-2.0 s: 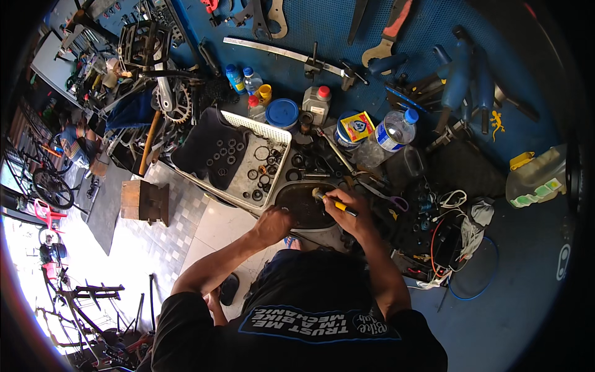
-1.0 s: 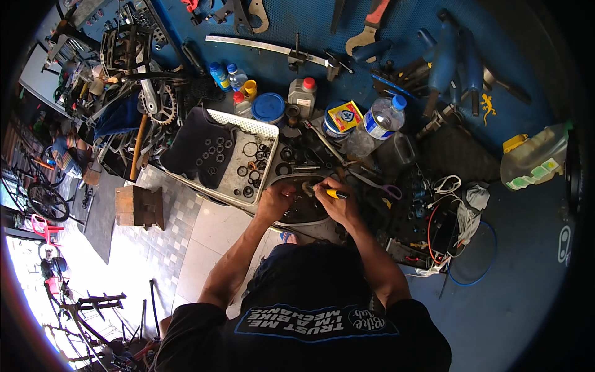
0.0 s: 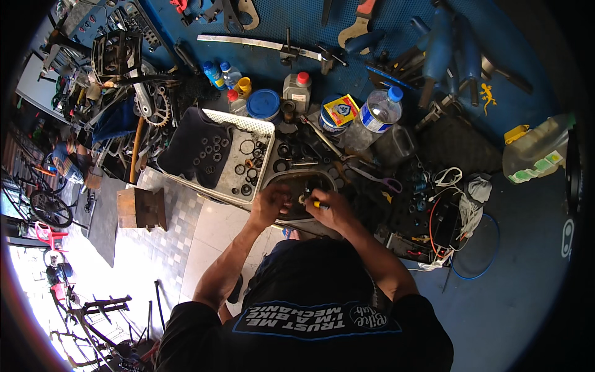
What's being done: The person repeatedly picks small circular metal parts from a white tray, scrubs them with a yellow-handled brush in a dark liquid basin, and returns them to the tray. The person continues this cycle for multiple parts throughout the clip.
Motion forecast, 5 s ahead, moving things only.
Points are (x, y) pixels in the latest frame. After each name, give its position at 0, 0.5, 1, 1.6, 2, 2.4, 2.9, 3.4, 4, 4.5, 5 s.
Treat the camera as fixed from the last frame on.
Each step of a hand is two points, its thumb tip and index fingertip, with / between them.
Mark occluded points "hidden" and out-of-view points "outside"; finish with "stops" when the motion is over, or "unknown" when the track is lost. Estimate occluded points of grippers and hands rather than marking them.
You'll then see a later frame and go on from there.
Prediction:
yellow-handled brush: (315, 203) (320, 192) (318, 203) (320, 204) (321, 194) (318, 212) (316, 188) (321, 196) (316, 189) (320, 195) (326, 192)
left hand: (285, 198)/(288, 190) (282, 188)/(284, 179) (285, 190)/(289, 187) (288, 194)/(292, 183) (288, 192)/(289, 180) (287, 191)/(289, 183) (285, 190)/(285, 178) (283, 185)/(286, 176) (285, 190)/(283, 173) (285, 184)/(283, 177) (288, 190)/(290, 185)
right hand: (306, 203)/(313, 200) (305, 189)/(311, 190) (306, 204)/(307, 197) (311, 206)/(312, 199) (309, 192)/(312, 187) (309, 211)/(314, 207) (304, 185)/(309, 186) (310, 194)/(315, 193) (301, 185)/(305, 181) (306, 195)/(309, 187) (312, 196)/(312, 186)

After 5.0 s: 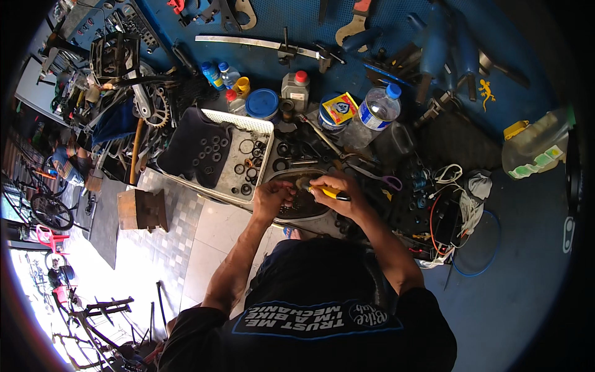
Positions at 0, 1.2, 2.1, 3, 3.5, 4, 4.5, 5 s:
yellow-handled brush: (325, 191) (323, 193) (331, 190) (343, 185) (345, 183) (333, 192) (317, 192) (319, 190)
left hand: (288, 190)/(290, 184) (285, 184)/(286, 169) (288, 188)/(290, 179) (245, 165)/(247, 160) (312, 222)/(304, 195) (297, 216)/(296, 210) (284, 188)/(284, 180) (284, 184)/(287, 178)
right hand: (311, 195)/(312, 185) (307, 188)/(312, 188) (321, 188)/(323, 180) (332, 182)/(333, 179) (331, 179)/(333, 173) (322, 191)/(324, 184) (303, 192)/(309, 189) (305, 189)/(308, 186)

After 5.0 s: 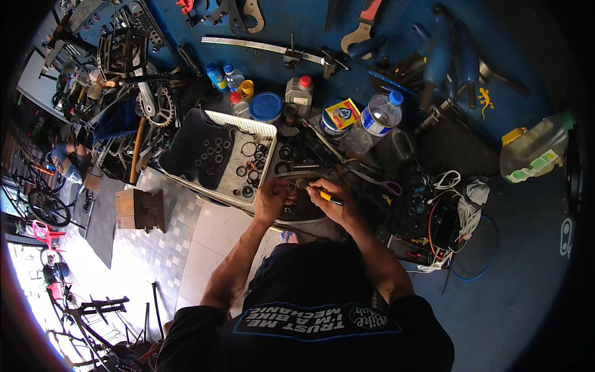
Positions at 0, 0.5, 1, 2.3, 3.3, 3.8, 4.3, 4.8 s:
yellow-handled brush: (321, 193) (326, 198) (317, 200) (320, 193) (318, 198) (336, 193) (342, 200) (337, 196)
small metal bearing ring: (291, 188) (291, 194) (289, 193) (293, 188) (289, 190) (299, 186) (251, 166) (211, 149)
left hand: (286, 188)/(289, 181) (287, 191)/(292, 186) (288, 194)/(293, 179) (287, 191)/(289, 180) (292, 195)/(293, 179) (296, 189)/(295, 176) (268, 173)/(272, 167) (217, 155)/(218, 152)
right hand: (307, 192)/(310, 189) (313, 200)/(314, 192) (302, 198)/(304, 193) (305, 192)/(311, 192) (305, 198)/(307, 191) (324, 189)/(326, 189) (330, 196)/(332, 194) (327, 194)/(328, 190)

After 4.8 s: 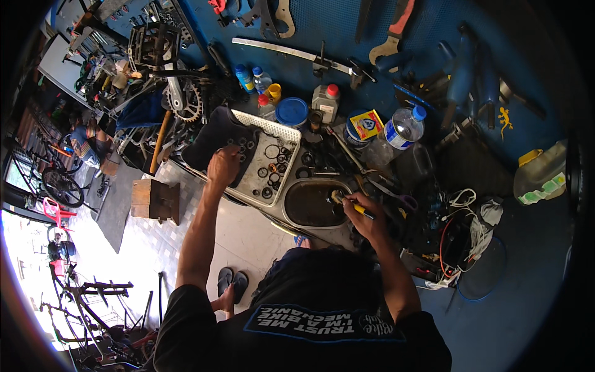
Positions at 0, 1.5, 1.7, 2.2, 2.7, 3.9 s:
yellow-handled brush: (354, 206) (334, 212) (340, 199) (345, 200) (333, 218) (341, 204)
left hand: (239, 155)/(240, 152) (306, 196)/(309, 190) (306, 193)/(307, 183) (308, 191)/(312, 182) (305, 199)/(312, 195) (306, 197)/(309, 193)
right hand: (344, 202)/(346, 198) (325, 209)/(331, 206) (326, 195)/(329, 194) (330, 193)/(332, 190) (327, 219)/(328, 211) (330, 206)/(331, 197)

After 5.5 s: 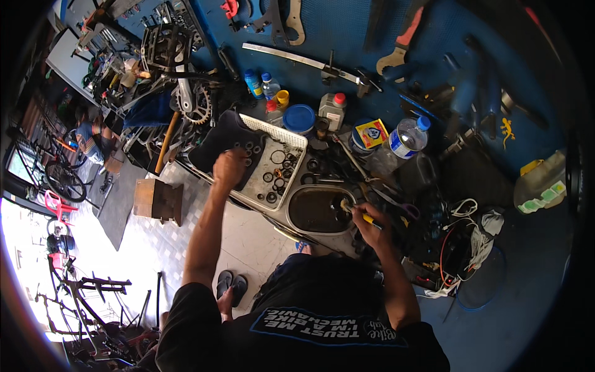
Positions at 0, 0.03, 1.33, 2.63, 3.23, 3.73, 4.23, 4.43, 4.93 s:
yellow-handled brush: (363, 216) (363, 215) (345, 213) (352, 217) (340, 221) (344, 204) (348, 208) (339, 219) (339, 207)
left hand: (243, 158)/(246, 154) (239, 158)/(241, 156) (306, 212)/(309, 210) (320, 205)/(324, 198) (316, 192)/(316, 189) (315, 194)/(317, 189) (313, 192)/(317, 186) (310, 197)/(315, 193) (313, 202)/(313, 190)
right hand: (354, 213)/(356, 212) (354, 212)/(356, 211) (335, 214)/(339, 209) (342, 216)/(345, 215) (332, 219)/(337, 216) (332, 199)/(336, 198) (334, 204)/(338, 205) (332, 215)/(337, 213) (326, 202)/(330, 201)

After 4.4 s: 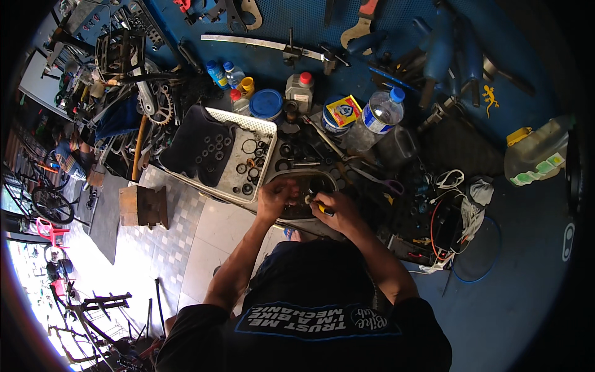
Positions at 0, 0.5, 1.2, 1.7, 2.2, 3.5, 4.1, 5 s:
yellow-handled brush: (320, 206) (317, 195) (319, 197) (319, 207) (322, 188) (351, 197) (341, 190) (320, 205)
left hand: (288, 187)/(293, 182) (292, 192)/(290, 179) (288, 189)/(289, 183) (290, 189)/(292, 181) (290, 188)/(290, 176) (226, 159)/(229, 157) (281, 192)/(279, 181) (286, 212)/(292, 208)
right hand: (312, 203)/(317, 200) (303, 191)/(308, 189) (308, 200)/(308, 191) (312, 208)/(314, 202) (307, 187)/(311, 184) (338, 193)/(342, 196) (327, 184)/(330, 185) (312, 205)/(316, 200)

